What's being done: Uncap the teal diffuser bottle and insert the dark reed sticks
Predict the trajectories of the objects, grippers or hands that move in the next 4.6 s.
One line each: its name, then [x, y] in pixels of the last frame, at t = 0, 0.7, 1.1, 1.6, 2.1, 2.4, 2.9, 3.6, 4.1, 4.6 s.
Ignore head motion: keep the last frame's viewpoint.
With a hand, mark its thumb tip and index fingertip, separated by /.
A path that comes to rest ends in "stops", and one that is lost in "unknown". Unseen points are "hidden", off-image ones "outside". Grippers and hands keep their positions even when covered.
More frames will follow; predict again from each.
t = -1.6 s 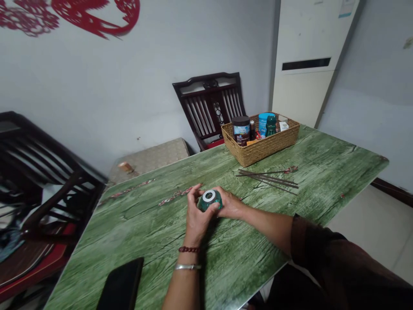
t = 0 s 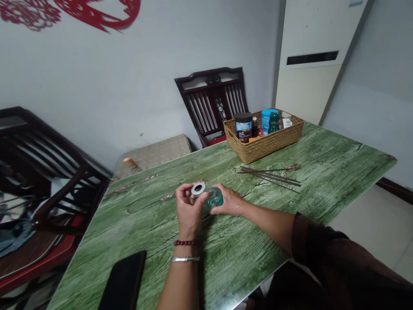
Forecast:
silver ring cap: [198, 189] [186, 203] [180, 211] stops
dark reed stick: hidden hidden hidden hidden hidden hidden hidden [250, 174] [206, 169] [193, 171]
left hand: [206, 193]/[191, 186] [192, 196]/[184, 189] [220, 206]/[209, 185] stops
right hand: [211, 214]/[210, 189] [208, 216]/[209, 185] [267, 168]/[262, 166] [266, 163]/[263, 163] [203, 173]/[209, 169] [208, 185]/[210, 183] [254, 179]/[253, 179] [251, 178]/[251, 176] [198, 171]/[206, 167] [222, 186]/[220, 184]

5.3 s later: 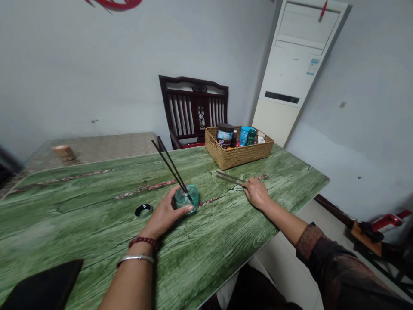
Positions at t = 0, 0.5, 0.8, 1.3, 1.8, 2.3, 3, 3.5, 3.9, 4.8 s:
dark reed stick: hidden [233, 181] [231, 181] [196, 160] [189, 166] [175, 168] hidden hidden hidden hidden
dark reed stick: hidden hidden hidden hidden hidden hidden [230, 188] [211, 146] [189, 159] hidden
dark reed stick: hidden hidden hidden hidden hidden hidden hidden hidden [248, 186] [233, 178]
right hand: [245, 189]/[242, 187] [243, 190]/[243, 190] [237, 184]/[236, 186] [189, 158]/[196, 156] [185, 179]/[189, 177] [241, 177]/[238, 178] [239, 187]/[239, 190] [207, 149]/[212, 149] [184, 160]/[191, 158] [246, 186]/[242, 183]

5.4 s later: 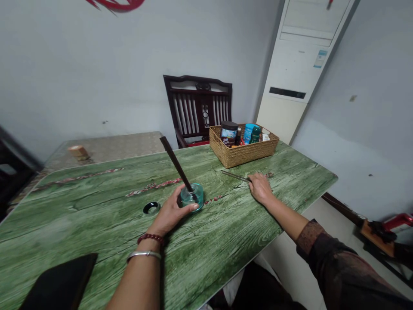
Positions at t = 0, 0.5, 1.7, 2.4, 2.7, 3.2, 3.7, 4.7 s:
teal glass diffuser bottle: [192, 197] [193, 197] [193, 197] [192, 197] [192, 197] [193, 198] [192, 198] [184, 165]
dark reed stick: [238, 177] [234, 177] [232, 176] [233, 182] [230, 179] [201, 145] [186, 162] hidden
left hand: [198, 204]/[190, 186] [198, 205]/[191, 185] [198, 205]/[192, 186] [198, 205]/[191, 185] [198, 205]/[191, 186] [198, 206]/[192, 186] [198, 206]/[191, 186] [188, 166]/[178, 155]
right hand: [250, 184]/[248, 179] [245, 180]/[242, 180] [229, 177]/[227, 175] [244, 187]/[245, 183] [244, 181]/[242, 183] [201, 154]/[206, 153] [191, 177]/[194, 176] [210, 190]/[207, 186]

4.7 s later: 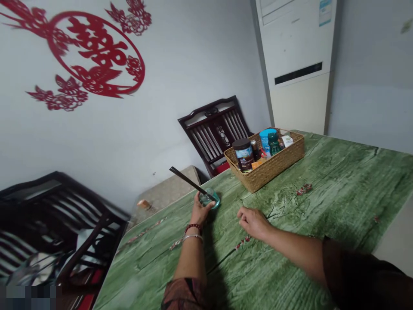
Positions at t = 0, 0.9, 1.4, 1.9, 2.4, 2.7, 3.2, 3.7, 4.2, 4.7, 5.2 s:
teal glass diffuser bottle: [210, 201] [210, 203] [218, 218] [227, 235] [237, 243] stops
silver ring cap: [185, 268] [185, 268] [185, 268] [185, 268] [197, 255] [205, 247] [217, 233] [230, 234] [230, 236] [229, 236] [233, 236]
bunch of dark reed sticks: [191, 183] [191, 185] [196, 196] [201, 210] [217, 203] [243, 199] [285, 195] stops
left hand: [214, 201]/[203, 192] [199, 242]/[188, 227] unknown
right hand: [242, 222]/[237, 218] [238, 217]/[231, 204] [230, 210]/[228, 208] [215, 224]/[212, 204] [215, 206]/[214, 211] [257, 204]/[256, 201] [283, 198]/[284, 191] [253, 241]/[245, 219] [237, 260]/[232, 229] stops

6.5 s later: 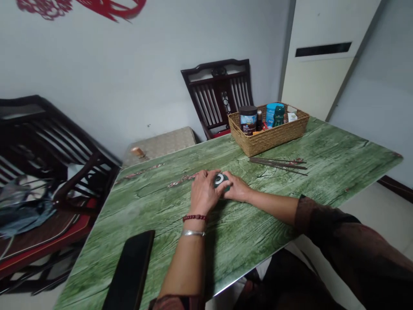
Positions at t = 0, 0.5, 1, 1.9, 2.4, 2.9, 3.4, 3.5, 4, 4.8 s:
teal glass diffuser bottle: [221, 183] [212, 178] [212, 182] [212, 191] [212, 191] [212, 191] [212, 191] [212, 191] [211, 187] [209, 190]
silver ring cap: [219, 179] [208, 173] [208, 177] [208, 182] stops
left hand: [228, 183]/[222, 172] [215, 178]/[211, 165] [212, 179]/[213, 174] [179, 204]/[179, 215] [191, 208]/[184, 221] [200, 210]/[185, 225] [198, 209]/[184, 224] [196, 205]/[185, 216] [210, 188]/[205, 172] [212, 189]/[199, 174]
right hand: [219, 196]/[219, 178] [210, 188]/[211, 172] [208, 191]/[210, 176] [224, 184]/[231, 183] [241, 170]/[251, 178] [234, 187]/[247, 193] [232, 188]/[245, 194] [228, 188]/[239, 191] [208, 201]/[209, 180] [208, 204]/[209, 182]

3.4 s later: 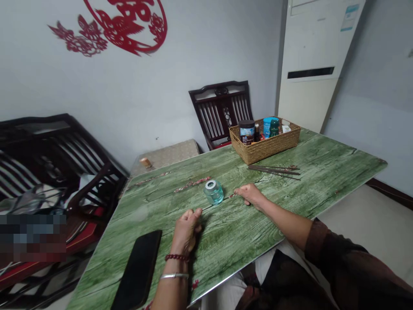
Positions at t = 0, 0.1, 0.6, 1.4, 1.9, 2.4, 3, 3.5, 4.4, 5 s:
silver ring cap: [210, 184] [210, 184] [210, 185] [209, 187] [209, 188] [210, 188] [209, 185] [207, 183] [195, 194] [187, 201]
left hand: [202, 208]/[189, 223] [200, 204]/[190, 216] [213, 190]/[208, 177] [214, 191]/[203, 179] [192, 188]/[195, 179] [198, 188]/[196, 177] [210, 191]/[201, 177] [210, 189]/[201, 179] [196, 189]/[193, 186] [221, 192]/[209, 179]
right hand: [232, 190]/[244, 196] [229, 191]/[239, 194] [210, 204]/[211, 185] [211, 206]/[211, 187] [210, 207]/[212, 186] [210, 207]/[211, 186] [210, 207]/[211, 186] [210, 207]/[211, 186] [214, 194]/[215, 179] [274, 175]/[273, 173]

